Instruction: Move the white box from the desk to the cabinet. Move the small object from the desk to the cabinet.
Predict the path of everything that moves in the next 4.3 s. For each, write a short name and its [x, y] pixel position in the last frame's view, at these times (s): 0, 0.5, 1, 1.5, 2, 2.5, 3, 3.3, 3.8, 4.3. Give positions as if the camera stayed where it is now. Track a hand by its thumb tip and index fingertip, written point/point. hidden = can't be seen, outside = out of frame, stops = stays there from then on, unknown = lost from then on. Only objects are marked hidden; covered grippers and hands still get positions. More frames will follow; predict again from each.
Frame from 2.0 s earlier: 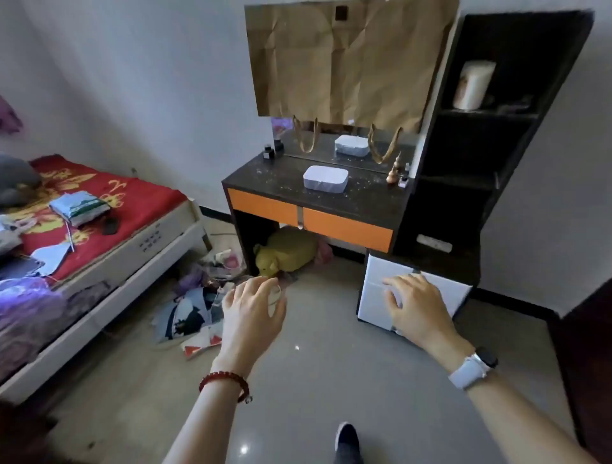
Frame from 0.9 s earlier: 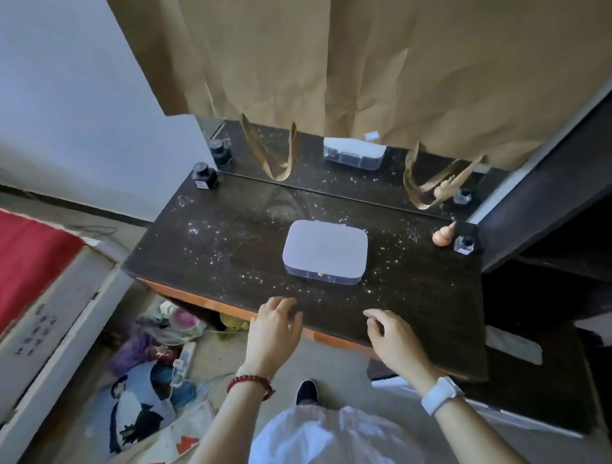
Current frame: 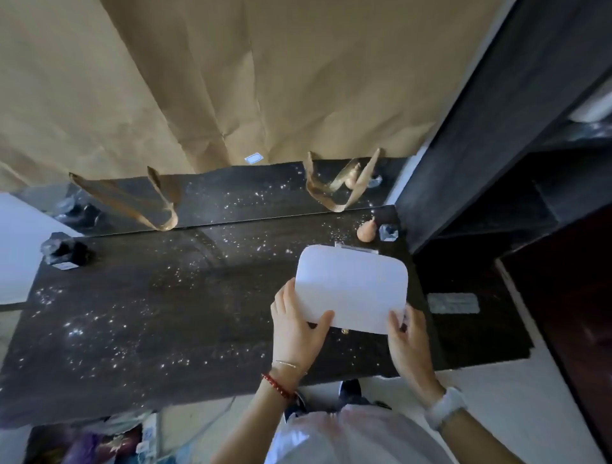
white lidded box: [351, 289] [547, 241] [523, 199] [527, 192] stops
small orange gourd: [367, 230] [367, 230] [367, 230] [367, 230] [367, 230] [368, 225] [439, 264] [480, 226] [461, 194] [466, 194]
small square glass bottle: [388, 232] [388, 232] [388, 232] [388, 232] [387, 227] [418, 274] [473, 316] [498, 298] [513, 292] [485, 255]
left hand: [331, 311]/[297, 278] [514, 278]/[481, 233] [506, 225]/[462, 202] [436, 270]/[421, 251] [353, 273]/[341, 259] [367, 232]/[363, 219] [450, 271]/[442, 257] [479, 234]/[475, 217] [465, 203]/[453, 180] [460, 261]/[440, 250]
right hand: [387, 312]/[386, 307] [594, 255]/[589, 249] [554, 219]/[571, 203] [468, 283]/[456, 267] [392, 245]/[381, 223] [413, 275]/[412, 260] [464, 316]/[469, 300] [491, 298]/[494, 284] [512, 291]/[512, 278] [485, 262]/[488, 242]

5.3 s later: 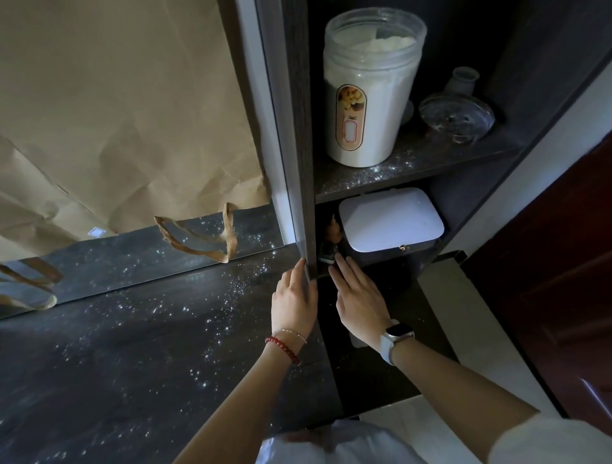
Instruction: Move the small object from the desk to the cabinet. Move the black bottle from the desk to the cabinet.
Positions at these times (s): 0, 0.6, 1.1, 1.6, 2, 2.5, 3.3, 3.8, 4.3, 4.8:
flat clear plastic case: [360, 340] [360, 340] [370, 332] [395, 310] [384, 212] [391, 211] stops
black ink bottle: outside outside outside outside outside outside outside outside outside [26, 454]
left hand: [312, 278]/[301, 257] [325, 346]/[308, 321] [325, 347]/[307, 325] [327, 349]/[309, 329] [330, 347]/[308, 317] [317, 344]/[309, 319] outside outside outside outside
right hand: [338, 301]/[332, 272] [390, 352]/[376, 315] [380, 337]/[378, 324] [394, 326]/[404, 304] [389, 225]/[402, 210] [358, 334]/[350, 320] outside outside outside outside/[11, 426]

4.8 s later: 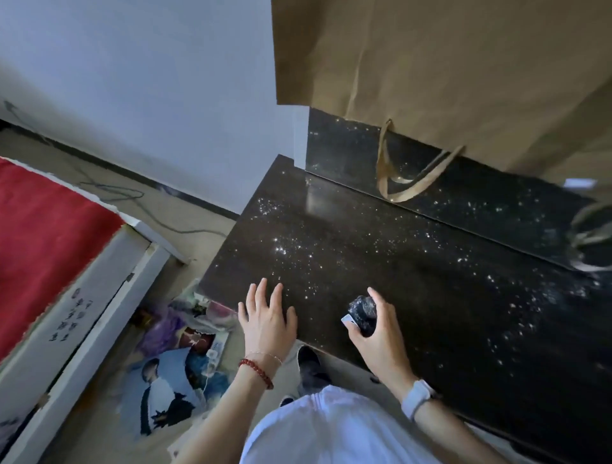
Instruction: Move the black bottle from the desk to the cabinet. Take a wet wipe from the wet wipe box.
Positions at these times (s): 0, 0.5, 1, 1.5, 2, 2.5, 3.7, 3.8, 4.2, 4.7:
black ink bottle: [361, 315] outside outside outside outside outside stops
left hand: [290, 303]/[278, 280] [469, 431]/[462, 403] outside outside outside outside unknown
right hand: [345, 323]/[365, 287] outside outside outside outside outside unknown

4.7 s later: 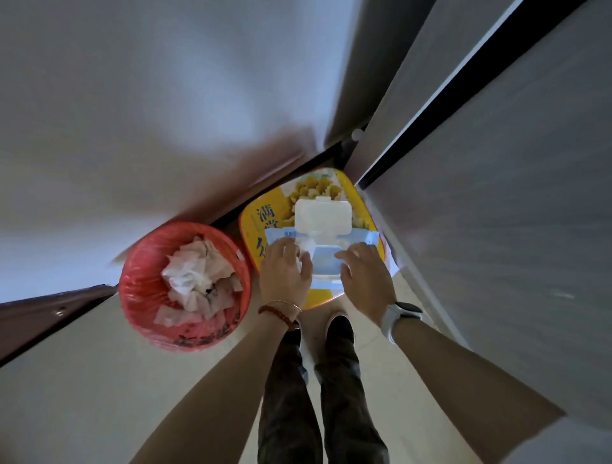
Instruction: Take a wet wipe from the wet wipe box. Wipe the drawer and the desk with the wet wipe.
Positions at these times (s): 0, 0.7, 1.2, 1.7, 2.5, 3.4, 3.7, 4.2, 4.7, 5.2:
white wet wipe: hidden hidden hidden [321, 256] [350, 268] hidden hidden hidden outside outside
left hand: [305, 256]/[298, 260] [291, 254]/[287, 255] [290, 254]/[288, 260] [290, 254]/[287, 263] [302, 280]/[284, 244] unknown
right hand: [346, 267]/[339, 258] [332, 259]/[333, 268] [332, 256]/[335, 261] [330, 255]/[330, 256] [409, 234]/[407, 237] unknown

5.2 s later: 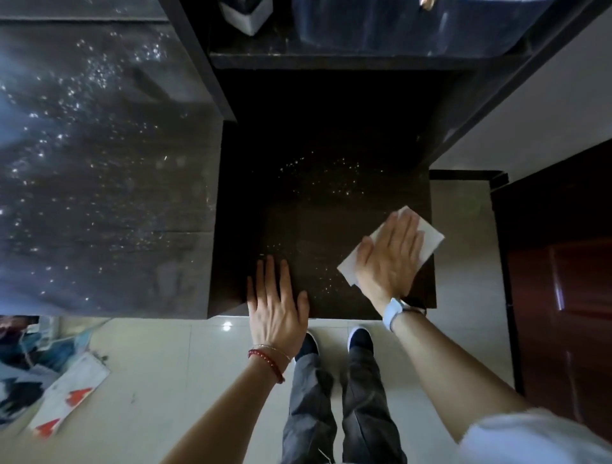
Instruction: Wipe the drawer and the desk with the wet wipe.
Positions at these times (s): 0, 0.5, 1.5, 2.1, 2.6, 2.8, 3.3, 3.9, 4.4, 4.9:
white wet wipe: [390, 247] [385, 204] [320, 228] [320, 147] [280, 220] [276, 199] [302, 277] [273, 276] [416, 268] [416, 299]
left hand: [300, 291]/[279, 264] [294, 287]/[276, 261] [293, 288]/[269, 266] [293, 292]/[271, 265] [284, 314]/[264, 288] [277, 332]/[261, 300] [261, 336]/[242, 312] [237, 344]/[229, 317] [342, 313]/[325, 279] [344, 300]/[325, 266]
right hand: [368, 237]/[394, 218] [361, 203]/[373, 169] [313, 240]/[290, 213] [301, 150]/[309, 117] [262, 229]/[259, 200] [257, 210]/[259, 179] [292, 303]/[280, 271] [254, 298]/[253, 263] [397, 276]/[403, 243] [408, 315]/[406, 280]

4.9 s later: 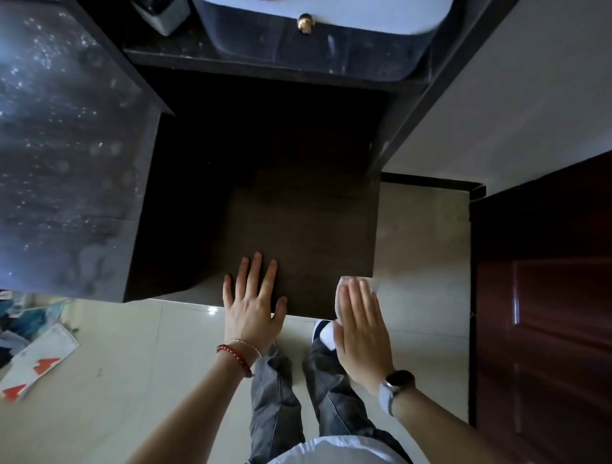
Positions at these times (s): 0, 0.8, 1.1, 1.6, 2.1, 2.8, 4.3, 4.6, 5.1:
white wet wipe: [350, 301] [308, 281] [328, 280] [107, 199] [67, 211] [26, 184] [140, 50] [63, 38] [132, 43]
left hand: [282, 296]/[271, 262] [235, 327]/[218, 299] [233, 331]/[209, 296] [48, 357]/[50, 321] outside outside outside outside outside
right hand: [340, 316]/[344, 283] [296, 290]/[292, 259] [318, 287]/[308, 261] [113, 228]/[99, 172] [9, 234]/[53, 196] outside [103, 29]/[148, 10] [21, 38]/[60, 9] [90, 42]/[147, 31]

